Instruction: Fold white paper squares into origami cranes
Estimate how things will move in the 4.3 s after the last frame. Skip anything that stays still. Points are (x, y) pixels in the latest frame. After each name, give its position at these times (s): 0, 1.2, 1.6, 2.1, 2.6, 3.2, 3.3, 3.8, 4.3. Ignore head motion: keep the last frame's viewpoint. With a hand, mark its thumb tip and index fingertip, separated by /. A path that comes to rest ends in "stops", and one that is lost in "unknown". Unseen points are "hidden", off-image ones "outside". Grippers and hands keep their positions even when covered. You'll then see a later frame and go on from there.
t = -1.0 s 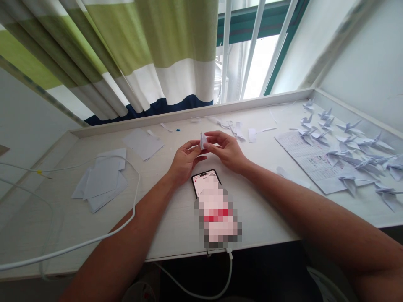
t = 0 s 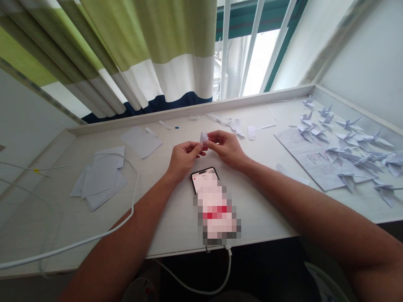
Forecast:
left hand: (206, 142)/(206, 146) (206, 143)/(202, 149) (203, 141)/(198, 141) (203, 141)/(200, 139) (204, 141)/(201, 139) (203, 141)/(199, 137) stops
right hand: (202, 142)/(206, 137) (200, 144)/(204, 149) (201, 142)/(204, 143) (202, 141)/(204, 142) (200, 144)/(204, 144) (202, 143)/(208, 138) stops

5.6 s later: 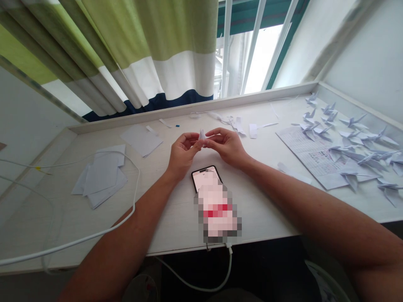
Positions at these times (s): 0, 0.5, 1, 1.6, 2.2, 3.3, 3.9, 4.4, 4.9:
left hand: (206, 140)/(199, 136) (204, 139)/(196, 138) (199, 136)/(193, 132) (199, 135)/(197, 141) (203, 139)/(202, 139) (205, 140)/(202, 145) (200, 140)/(197, 144) (201, 137)/(198, 140) (198, 135)/(192, 135)
right hand: (203, 142)/(205, 137) (203, 142)/(199, 131) (203, 147)/(200, 144) (206, 142)/(201, 144) (205, 141)/(203, 142) (201, 140)/(206, 144) (201, 145)/(199, 145) (203, 147)/(194, 142) (205, 147)/(192, 142)

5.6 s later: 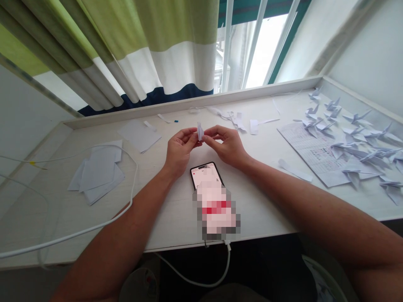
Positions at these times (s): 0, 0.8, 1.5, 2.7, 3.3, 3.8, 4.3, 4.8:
left hand: (202, 133)/(198, 130) (205, 136)/(202, 134) (205, 137)/(201, 134) (205, 136)/(203, 132) (208, 138)/(197, 136) (205, 136)/(194, 137) (207, 140)/(199, 133) (204, 134)/(198, 132)
right hand: (202, 136)/(202, 136) (209, 131)/(205, 129) (208, 131)/(209, 132) (202, 136)/(205, 125) (205, 134)/(205, 129) (201, 138)/(202, 141) (199, 141)/(204, 139) (200, 141)/(200, 135)

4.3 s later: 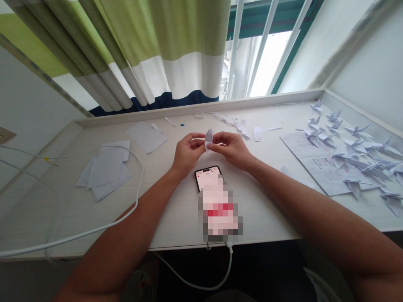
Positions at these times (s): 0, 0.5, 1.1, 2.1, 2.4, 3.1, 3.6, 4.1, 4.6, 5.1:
partly folded white paper crane: (209, 138) (207, 137) (207, 137) (213, 145) (211, 145) (214, 148) (213, 149) (206, 142) stops
left hand: (213, 145)/(205, 138) (211, 139)/(204, 137) (210, 139)/(206, 138) (214, 148)/(211, 146) (212, 146)/(209, 143) (215, 151)/(216, 144) (212, 148)/(212, 148) (208, 139)/(201, 138) (208, 139)/(201, 137) (209, 141)/(206, 139)
right hand: (206, 145)/(210, 143) (206, 145)/(206, 139) (204, 148)/(207, 139) (216, 136)/(216, 142) (215, 138)/(213, 142) (216, 138)/(217, 144) (213, 140)/(215, 146) (214, 144)/(208, 141) (204, 148)/(209, 142) (206, 146)/(208, 139)

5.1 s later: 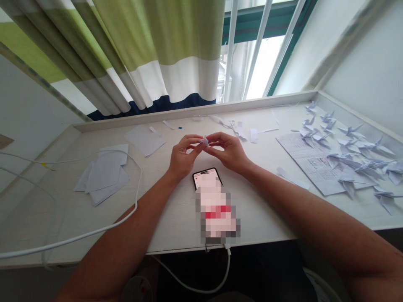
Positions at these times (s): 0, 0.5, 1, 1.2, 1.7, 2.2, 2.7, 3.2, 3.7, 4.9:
left hand: (205, 144)/(203, 142) (206, 145)/(205, 142) (210, 150)/(205, 141) (210, 152)/(209, 144) (207, 147)/(207, 140) (206, 144)/(204, 146) (208, 144)/(204, 149) (210, 145)/(206, 149) (209, 147)/(207, 153) (212, 149)/(208, 156)
right hand: (203, 149)/(204, 142) (208, 144)/(205, 144) (211, 142)/(205, 142) (212, 143)/(205, 142) (211, 142)/(203, 141) (211, 147)/(208, 148) (205, 142)/(206, 146) (209, 139)/(206, 139) (207, 144)/(207, 145) (206, 147)/(207, 149)

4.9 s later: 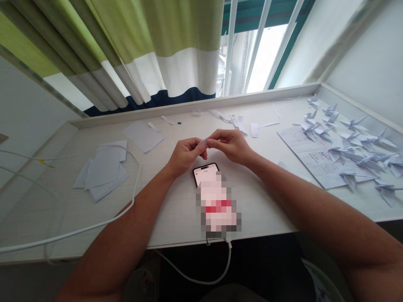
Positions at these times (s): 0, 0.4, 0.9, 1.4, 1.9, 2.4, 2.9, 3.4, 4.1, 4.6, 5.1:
left hand: (212, 143)/(209, 151) (211, 142)/(208, 150) (211, 141)/(206, 140) (212, 142)/(207, 147) (210, 140)/(209, 146) (207, 138)/(205, 140) (207, 138)/(206, 141) (206, 139)/(206, 135) (207, 139)/(202, 131) (206, 138)/(200, 130) (205, 136)/(198, 128)

